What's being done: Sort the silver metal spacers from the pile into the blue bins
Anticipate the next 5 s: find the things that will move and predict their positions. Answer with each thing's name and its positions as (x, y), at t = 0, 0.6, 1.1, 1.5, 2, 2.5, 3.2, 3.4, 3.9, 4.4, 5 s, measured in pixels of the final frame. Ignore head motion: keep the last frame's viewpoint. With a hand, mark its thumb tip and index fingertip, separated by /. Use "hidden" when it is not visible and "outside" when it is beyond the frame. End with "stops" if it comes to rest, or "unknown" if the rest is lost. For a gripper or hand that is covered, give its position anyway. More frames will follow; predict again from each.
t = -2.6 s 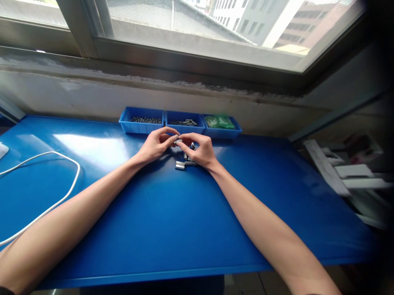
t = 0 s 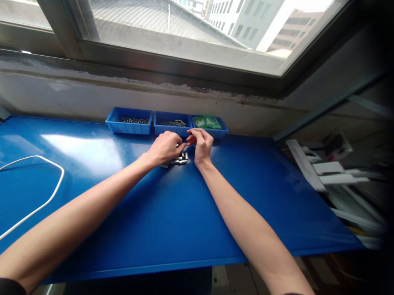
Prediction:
silver metal spacer: hidden (164, 143) (169, 140) (177, 120) hidden hidden hidden hidden hidden hidden hidden
silver metal spacer: hidden hidden hidden hidden hidden hidden (160, 147) (160, 148) (153, 148) (166, 142) (179, 121)
left hand: (185, 146)/(180, 149) (164, 144)/(169, 144) (172, 143)/(171, 127) (174, 153)/(174, 145) (172, 166)/(178, 151) (167, 158)/(175, 149) (162, 151)/(164, 153) (159, 151)/(163, 154) (153, 152)/(155, 150) (168, 143)/(163, 139) (162, 147)/(165, 144)
right hand: (193, 131)/(188, 133) (188, 133)/(184, 135) (171, 138)/(170, 137) (177, 125)/(180, 118) (180, 133)/(179, 130) (173, 158)/(174, 149) (176, 141)/(175, 139) (176, 141)/(175, 140) (177, 140)/(175, 140) (170, 147)/(167, 139) (180, 119)/(183, 120)

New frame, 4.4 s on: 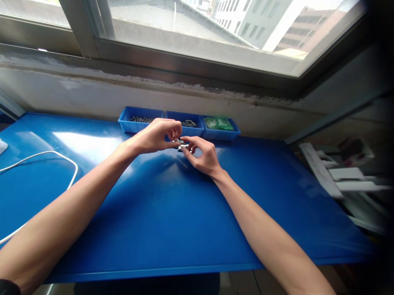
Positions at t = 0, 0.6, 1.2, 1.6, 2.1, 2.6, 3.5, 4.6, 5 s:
silver metal spacer: (179, 142) (191, 121) hidden hidden hidden hidden hidden hidden hidden
silver metal spacer: hidden hidden (175, 143) (181, 139) (181, 139) (194, 123) hidden hidden hidden
silver metal spacer: hidden hidden hidden hidden hidden (174, 144) (181, 139) (180, 139) (190, 128)
left hand: (182, 143)/(177, 139) (174, 147)/(177, 144) (176, 144)/(174, 141) (182, 142)/(179, 136) (182, 135)/(180, 133) (171, 144)/(176, 143) (184, 140)/(182, 136) (188, 134)/(180, 140) (183, 131)/(180, 137)
right hand: (183, 148)/(180, 139) (193, 119)/(195, 120) (196, 137)/(192, 134) (186, 145)/(183, 135) (183, 141)/(183, 140) (194, 127)/(194, 127) (195, 135)/(199, 153) (183, 143)/(183, 142) (190, 131)/(190, 132)

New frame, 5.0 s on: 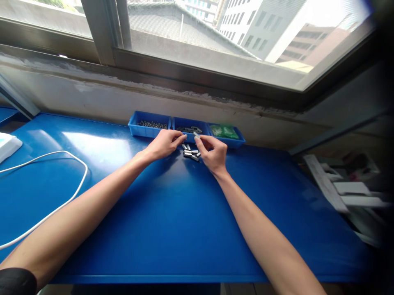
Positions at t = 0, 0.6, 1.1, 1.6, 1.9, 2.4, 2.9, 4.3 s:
silver metal spacer: hidden hidden (178, 151) (189, 144) (190, 148) (194, 140) (198, 130) hidden
left hand: (189, 137)/(186, 143) (183, 154)/(188, 151) (177, 151)/(179, 152) (191, 148)/(190, 129) (190, 150)/(188, 129) (186, 141)/(186, 138) (184, 156)/(188, 153) (190, 148)/(186, 140)
right hand: (196, 137)/(196, 139) (203, 139)/(200, 142) (201, 141)/(197, 144) (195, 147)/(193, 144) (190, 152)/(187, 144) (194, 143)/(193, 144) (200, 132)/(199, 135) (197, 140)/(194, 143)

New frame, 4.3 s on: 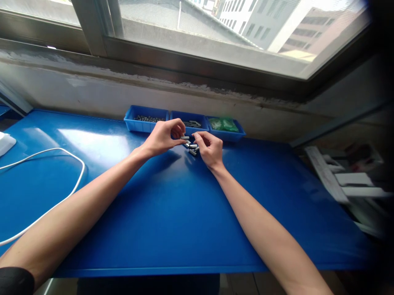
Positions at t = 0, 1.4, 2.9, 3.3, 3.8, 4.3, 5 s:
silver metal spacer: hidden hidden (192, 135) (195, 135) (197, 120) hidden hidden
left hand: (189, 143)/(184, 135) (185, 148)/(188, 148) (187, 140)/(189, 134) (186, 149)/(192, 146) (186, 146)/(188, 144) (187, 142)/(185, 135) (185, 136)/(184, 139)
right hand: (195, 134)/(192, 137) (200, 133)/(199, 132) (195, 137)/(196, 134) (200, 133)/(199, 132) (201, 124)/(201, 120) (193, 136)/(190, 133) (192, 137)/(192, 134)

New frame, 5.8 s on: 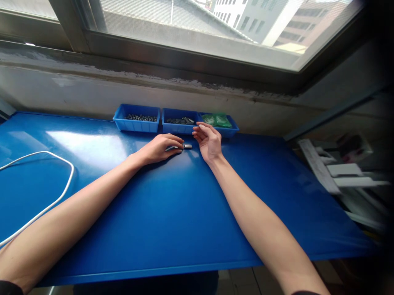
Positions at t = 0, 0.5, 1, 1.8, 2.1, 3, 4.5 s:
silver metal spacer: hidden (174, 129) (177, 137) (191, 120) hidden hidden hidden
silver metal spacer: (188, 147) (188, 147) (188, 147) (188, 147) (188, 147) hidden (176, 133)
left hand: (183, 150)/(186, 150) (177, 130)/(176, 129) (179, 139)/(175, 128) (180, 148)/(183, 148) (179, 142)/(182, 137) (178, 133)/(173, 125) (180, 138)/(173, 123)
right hand: (201, 125)/(198, 123) (197, 127)/(194, 126) (175, 141)/(175, 134) (193, 124)/(194, 124) (193, 124)/(192, 127) (177, 138)/(177, 134) (189, 129)/(187, 128)

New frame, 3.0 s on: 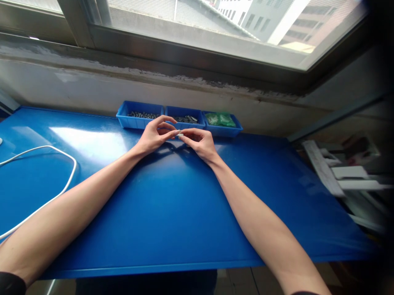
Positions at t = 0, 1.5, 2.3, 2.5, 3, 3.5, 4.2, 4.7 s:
silver metal spacer: hidden (179, 132) (193, 121) (193, 120) hidden hidden hidden hidden
left hand: (180, 133)/(175, 124) (183, 137)/(176, 122) (181, 124)/(178, 125) (181, 125)/(180, 128) (172, 138)/(162, 138) (167, 141)/(162, 141) (172, 141)/(166, 144) (176, 141)/(175, 144)
right hand: (180, 137)/(179, 133) (192, 128)/(189, 127) (195, 125)/(194, 120) (194, 126)/(195, 118) (201, 120)/(203, 139) (194, 127)/(206, 141) (191, 129)/(203, 143) (191, 130)/(204, 143)

